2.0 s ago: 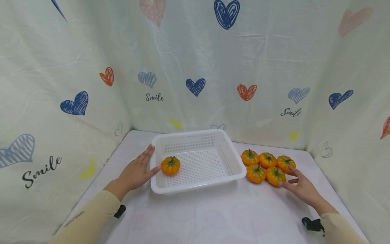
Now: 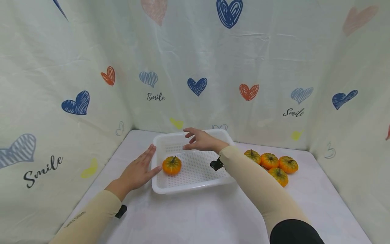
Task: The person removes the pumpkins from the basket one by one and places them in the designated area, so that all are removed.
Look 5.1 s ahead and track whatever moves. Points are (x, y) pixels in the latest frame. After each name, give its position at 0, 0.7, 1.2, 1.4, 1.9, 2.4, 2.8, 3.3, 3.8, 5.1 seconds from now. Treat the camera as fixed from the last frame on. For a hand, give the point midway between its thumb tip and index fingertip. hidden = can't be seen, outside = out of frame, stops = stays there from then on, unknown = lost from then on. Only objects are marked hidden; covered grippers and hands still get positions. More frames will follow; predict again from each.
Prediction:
small orange pumpkin: (172, 166) (172, 166) (172, 166) (172, 165) (172, 166) (173, 164) (177, 151) (195, 142) (211, 142) (271, 152)
right hand: (181, 140) (172, 158) (170, 162) (169, 164) (168, 167) (168, 165) (173, 153) (191, 143) (208, 142) (271, 151)

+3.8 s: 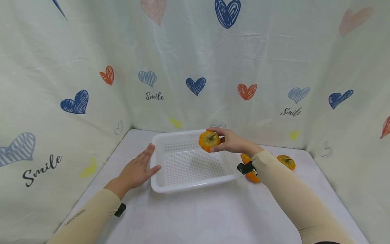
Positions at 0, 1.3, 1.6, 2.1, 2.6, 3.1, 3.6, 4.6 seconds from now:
small orange pumpkin: (210, 141) (268, 151) (278, 156) (289, 164) (297, 173) (298, 180) stops
right hand: (207, 141) (268, 150) (279, 155) (290, 163) (297, 173) (299, 180) stops

